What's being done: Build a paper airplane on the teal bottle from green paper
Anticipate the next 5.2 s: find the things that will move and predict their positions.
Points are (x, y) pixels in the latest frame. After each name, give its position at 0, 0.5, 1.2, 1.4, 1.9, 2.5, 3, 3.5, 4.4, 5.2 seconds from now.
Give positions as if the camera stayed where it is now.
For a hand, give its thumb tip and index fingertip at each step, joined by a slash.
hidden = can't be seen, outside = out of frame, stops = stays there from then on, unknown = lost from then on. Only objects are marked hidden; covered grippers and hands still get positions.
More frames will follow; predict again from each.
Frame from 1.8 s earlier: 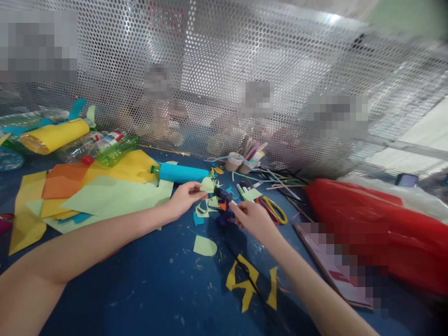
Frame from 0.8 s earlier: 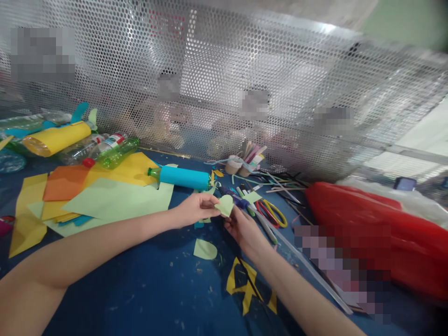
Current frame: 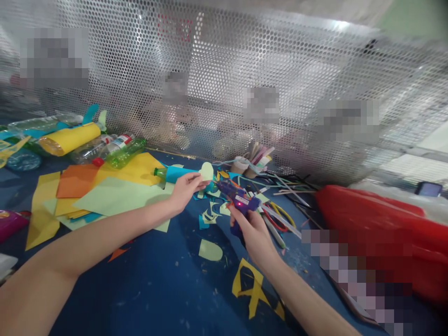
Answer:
dark blue hot glue gun: (239, 198) (233, 201) (232, 202) (230, 203) (230, 203) (231, 203) (235, 202) (238, 204) hidden (234, 207)
folded light green paper tail piece: (206, 172) (208, 174) (209, 175) (209, 176) (210, 176) (210, 177) (202, 177) (203, 181) stops
left hand: (206, 176)/(205, 176) (207, 180)/(208, 180) (207, 181)/(209, 183) (208, 182)/(210, 183) (208, 182)/(209, 183) (208, 183)/(209, 184) (203, 181)/(205, 181) (204, 182)/(205, 184) stops
right hand: (231, 206)/(233, 221) (226, 211)/(221, 211) (225, 210)/(223, 217) (223, 212)/(221, 219) (225, 212)/(223, 218) (225, 212)/(224, 216) (228, 207)/(223, 211) (229, 207)/(227, 218) unknown

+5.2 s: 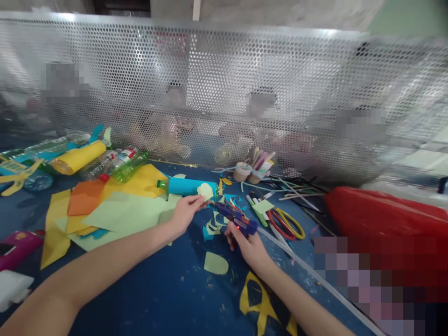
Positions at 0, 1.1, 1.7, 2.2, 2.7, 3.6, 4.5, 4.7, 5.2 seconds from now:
folded light green paper tail piece: (205, 191) (208, 195) (208, 194) (208, 194) (208, 194) (206, 193) (206, 192) (206, 193) (221, 203)
flat rounded light green paper piece: (216, 264) (216, 264) (216, 264) (216, 264) (216, 264) (216, 264) (216, 266) (217, 269) (232, 226)
left hand: (207, 197)/(208, 198) (209, 200)/(210, 202) (209, 201)/(211, 202) (209, 201)/(211, 202) (209, 201)/(211, 200) (207, 198)/(209, 198) (207, 198)/(208, 199) (207, 198)/(208, 199) (220, 209)/(222, 208)
right hand: (228, 221)/(227, 234) (222, 227)/(228, 245) (225, 225)/(230, 243) (225, 224)/(231, 242) (228, 223)/(234, 241) (240, 212)/(242, 229) (216, 264)/(215, 261) (218, 264)/(218, 267) (233, 218)/(236, 222)

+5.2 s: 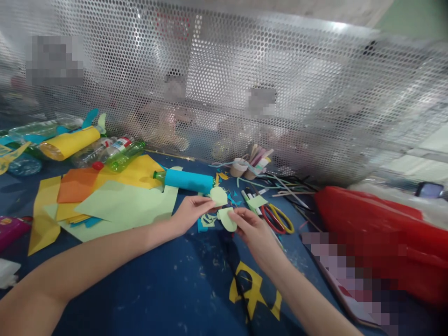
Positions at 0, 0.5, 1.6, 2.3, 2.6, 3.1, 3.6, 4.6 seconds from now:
folded light green paper tail piece: (218, 196) (222, 199) (223, 203) (225, 206) (224, 205) (224, 204) (224, 205) (225, 208)
flat rounded light green paper piece: (227, 219) (229, 220) (229, 223) (228, 226) (224, 225) (221, 220) (221, 223) (218, 227)
left hand: (217, 202)/(219, 201) (218, 206)/(222, 208) (223, 215)/(223, 212) (223, 220)/(226, 213) (222, 218)/(223, 213) (220, 213)/(223, 213) stops
right hand: (230, 211)/(232, 215) (229, 212)/(232, 219) (228, 212)/(232, 221) (229, 212)/(230, 217) (227, 214)/(229, 218) (226, 216)/(228, 219) (227, 216)/(231, 213) (230, 221)/(226, 220)

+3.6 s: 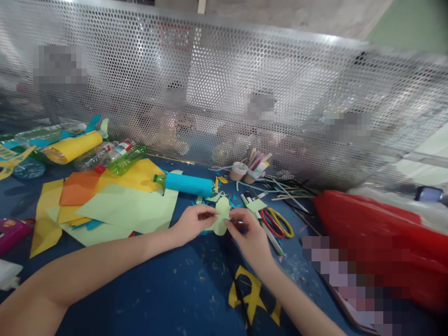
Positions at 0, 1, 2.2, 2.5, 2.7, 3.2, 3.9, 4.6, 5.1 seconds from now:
dark blue hot glue gun: (233, 222) (233, 222) (233, 222) (233, 222) (233, 222) (232, 221) (234, 220) (246, 206) (254, 215)
folded light green paper tail piece: (223, 208) (224, 211) (251, 204) (216, 219) (200, 234) (196, 234) stops
flat rounded light green paper piece: (220, 227) (217, 230) (234, 212) (209, 239) (197, 260) (192, 257) stops
teal paper-wrapped bottle with green wings: (187, 185) (187, 185) (187, 185) (187, 185) (187, 185) (191, 189) (188, 191) (185, 194) (190, 198)
left hand: (220, 217)/(221, 217) (219, 219)/(219, 218) (206, 204)/(209, 200) (196, 200)/(199, 172) (192, 197)/(195, 176) (198, 201)/(196, 184) unknown
right hand: (226, 220)/(230, 216) (229, 225)/(225, 223) (242, 211)/(244, 205) (220, 230)/(220, 230) (208, 247)/(207, 243) (225, 228)/(226, 227) (223, 222)/(227, 224) (239, 217)/(246, 215) (236, 212)/(234, 214)

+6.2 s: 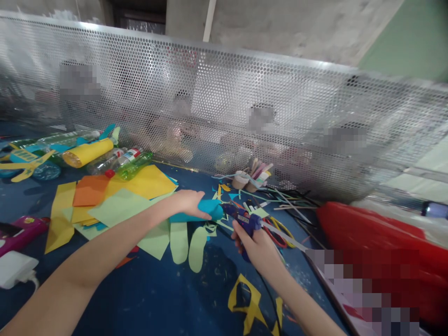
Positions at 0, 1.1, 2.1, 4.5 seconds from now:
dark blue hot glue gun: (244, 219) (245, 221) (245, 221) (234, 227)
teal paper-wrapped bottle with green wings: (195, 211) (194, 214) (195, 215) (186, 202)
left hand: (211, 220)/(205, 197) (216, 208)/(204, 205) (205, 220)/(207, 203) (194, 209)/(195, 194)
right hand: (233, 220)/(234, 238) (234, 223)/(242, 247) (233, 226)/(244, 249) (238, 219)/(243, 244)

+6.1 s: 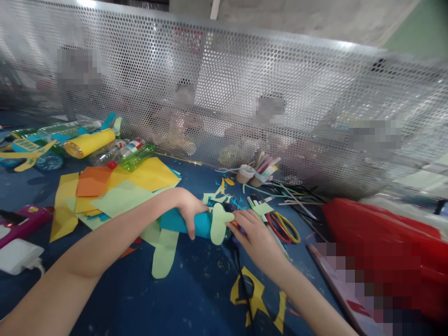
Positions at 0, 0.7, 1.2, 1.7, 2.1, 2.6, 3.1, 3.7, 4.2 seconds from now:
folded light green paper tail piece: (221, 216) (220, 216) (220, 216) (221, 215) (220, 208) stops
flat rounded light green paper piece: (218, 234) (219, 236) (219, 238) (219, 237) (219, 229) stops
left hand: (195, 239)/(214, 213) (193, 235)/(212, 216) (193, 240)/(212, 214) (193, 240)/(212, 212) (216, 217)/(217, 200) (217, 215)/(218, 211) stops
right hand: (230, 222)/(228, 225) (229, 222)/(228, 226) (228, 222)/(229, 228) (234, 214)/(230, 220) (241, 213)/(236, 216) (233, 222)/(230, 219) (232, 225)/(229, 219) stops

